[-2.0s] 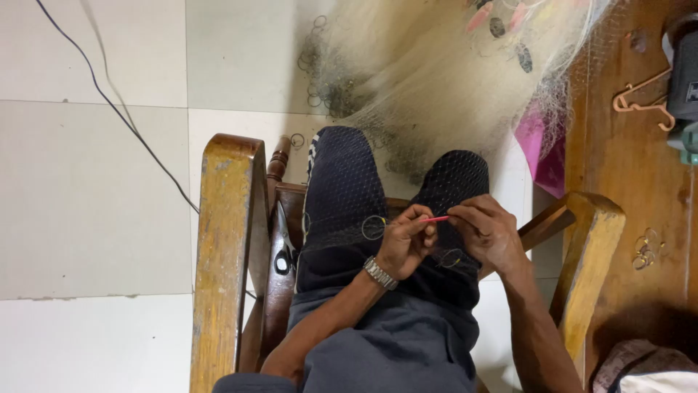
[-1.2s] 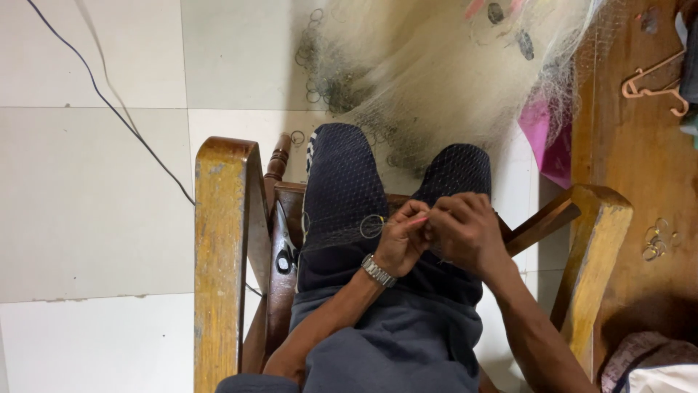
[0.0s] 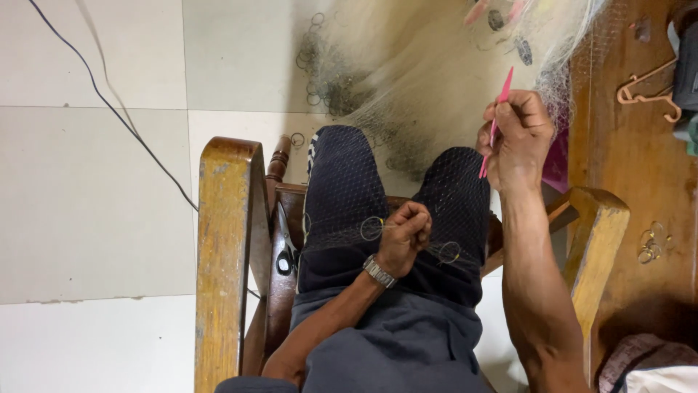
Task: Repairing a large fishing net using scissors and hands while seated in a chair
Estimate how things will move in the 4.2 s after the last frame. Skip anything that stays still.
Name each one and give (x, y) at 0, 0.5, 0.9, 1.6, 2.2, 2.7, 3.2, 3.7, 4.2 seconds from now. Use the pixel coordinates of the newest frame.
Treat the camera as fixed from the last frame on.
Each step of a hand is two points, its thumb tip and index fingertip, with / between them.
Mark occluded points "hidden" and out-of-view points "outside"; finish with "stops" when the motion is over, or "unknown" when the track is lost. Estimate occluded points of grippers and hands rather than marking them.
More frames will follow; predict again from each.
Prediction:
pink netting needle: (496, 122) (463, 168) (335, 245) (492, 189) (473, 206) (433, 219) (368, 277) (385, 275) (449, 246)
left hand: (426, 215)/(425, 215) (432, 218)/(434, 209) (429, 220)/(430, 212) (426, 212)/(433, 217) (424, 214)/(431, 221) (424, 213)/(433, 217) (419, 213)/(431, 218) (414, 219)/(420, 212) (392, 260)/(387, 230)
right hand: (499, 103)/(502, 102) (466, 179)/(464, 174) (367, 245)/(354, 239) (478, 202)/(463, 201) (466, 212)/(453, 210) (419, 224)/(416, 213) (372, 264)/(373, 253) (382, 278)/(368, 269) (453, 234)/(451, 229)

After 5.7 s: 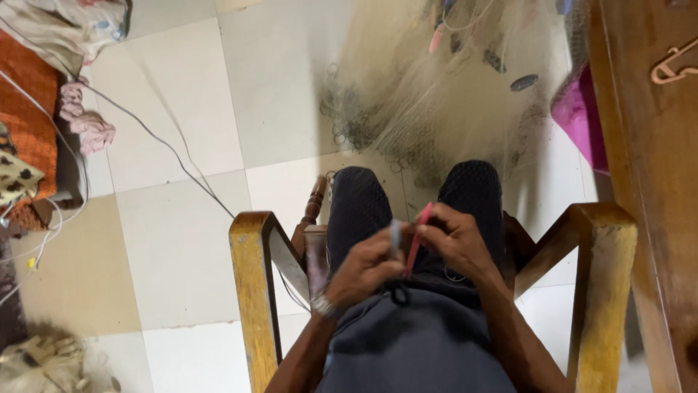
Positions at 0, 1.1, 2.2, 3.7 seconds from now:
pink netting needle: (417, 241) (369, 217) (388, 247) (222, 225)
black-handled scissors: (397, 264) (454, 265) (426, 246) (620, 266)
left hand: (401, 266)/(398, 265) (381, 239)/(383, 241) (395, 275)/(398, 276) (246, 235)/(245, 232)
right hand: (419, 223)/(417, 219) (459, 294)/(438, 277) (437, 267)/(412, 263) (581, 292)/(630, 272)

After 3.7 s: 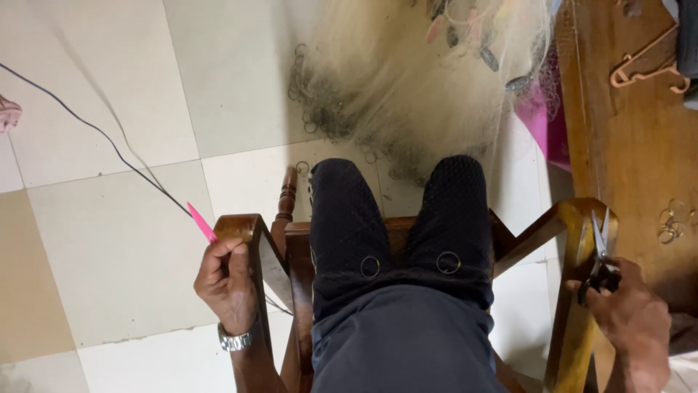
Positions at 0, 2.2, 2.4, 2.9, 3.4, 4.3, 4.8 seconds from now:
pink netting needle: (209, 234) (233, 275) (230, 275) (230, 272) (237, 283) stops
black-handled scissors: (601, 257) (601, 257) (597, 273) (498, 275) (330, 281) (306, 262) (305, 275)
large translucent fishing net: (420, 90) (420, 90) (420, 90) (420, 90) (420, 90) (447, 97) (453, 104)
left hand: (240, 245)/(238, 241) (248, 290)/(236, 284) (243, 284)/(234, 280) (242, 288)/(222, 281) (341, 277)/(346, 275) (309, 270)/(301, 269) (319, 280)/(328, 285)
right hand: (573, 283)/(612, 262) (591, 282)/(591, 273) (588, 304)/(596, 275) (497, 303)/(499, 277) (371, 300)/(357, 278) (386, 281)/(391, 277) (411, 303)/(415, 307)

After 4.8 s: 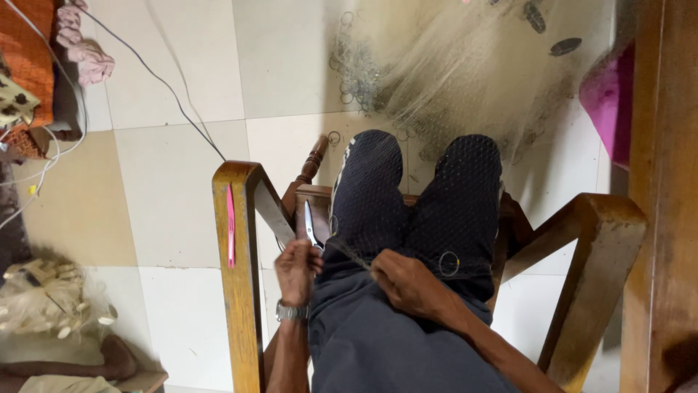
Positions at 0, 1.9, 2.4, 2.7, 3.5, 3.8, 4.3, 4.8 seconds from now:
large translucent fishing net: (458, 76) (457, 82) (422, 58) (404, 67) (413, 71) stops
left hand: (307, 241)/(315, 248) (293, 190)/(303, 181) (385, 249)/(383, 245) (382, 251)/(376, 241) (354, 169)/(366, 158) (312, 148)/(313, 138) (245, 255)/(243, 244) (268, 266)/(258, 263)
right hand: (374, 274)/(377, 278) outside (630, 203)/(631, 195) (389, 269)/(392, 247) (435, 329)/(434, 336) (497, 339)/(495, 338) (511, 324)/(508, 327) (575, 211)/(548, 196)

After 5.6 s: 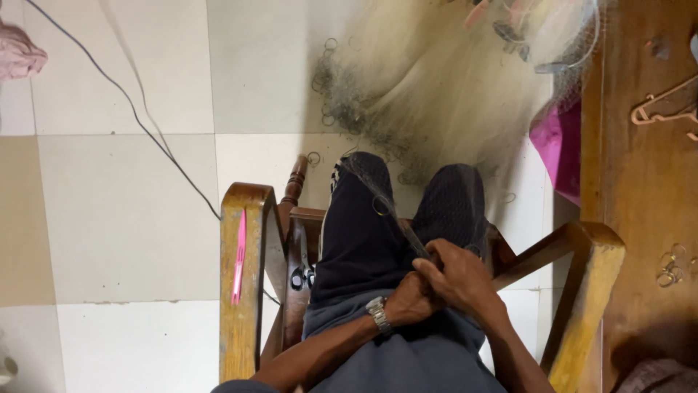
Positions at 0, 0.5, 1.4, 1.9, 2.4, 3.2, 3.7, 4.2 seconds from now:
large translucent fishing net: (447, 93) (440, 86) (462, 104) (492, 174) (477, 114) (447, 104) (445, 100) (441, 103)
left hand: (449, 294)/(448, 290) (412, 269)/(416, 266) (346, 182)/(345, 173) (100, 381)/(146, 331) (326, 233)/(338, 226) (388, 272)/(397, 271) (402, 285)/(405, 298) (418, 286)/(423, 289)
right hand: (417, 263)/(428, 260) (423, 272)/(419, 272) (626, 315)/(613, 301) unknown

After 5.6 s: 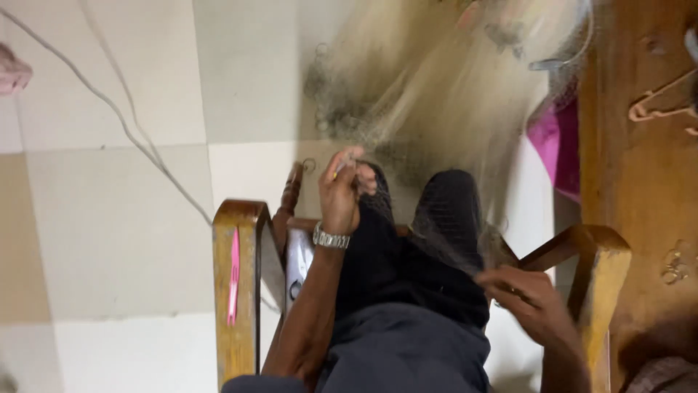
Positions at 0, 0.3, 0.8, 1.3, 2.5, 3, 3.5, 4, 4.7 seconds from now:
large translucent fishing net: (447, 96) (455, 97) (439, 104) (439, 105) (430, 97) (426, 99) (436, 99) (442, 96) (460, 97)
left hand: (354, 160)/(361, 151) (345, 173)/(354, 164) (339, 244)/(342, 230) (327, 234)/(332, 222) (396, 201)/(391, 193) (387, 186)/(387, 184) (395, 202)/(394, 200) (389, 204)/(386, 206) (386, 203)/(384, 207)
right hand: (488, 287)/(475, 282) (501, 275)/(489, 265) (466, 296)/(466, 276) (347, 258)/(345, 213) (401, 186)/(387, 192) (411, 177)/(396, 181) (415, 171)/(411, 172) (437, 152)/(431, 151) (443, 157)/(438, 151)

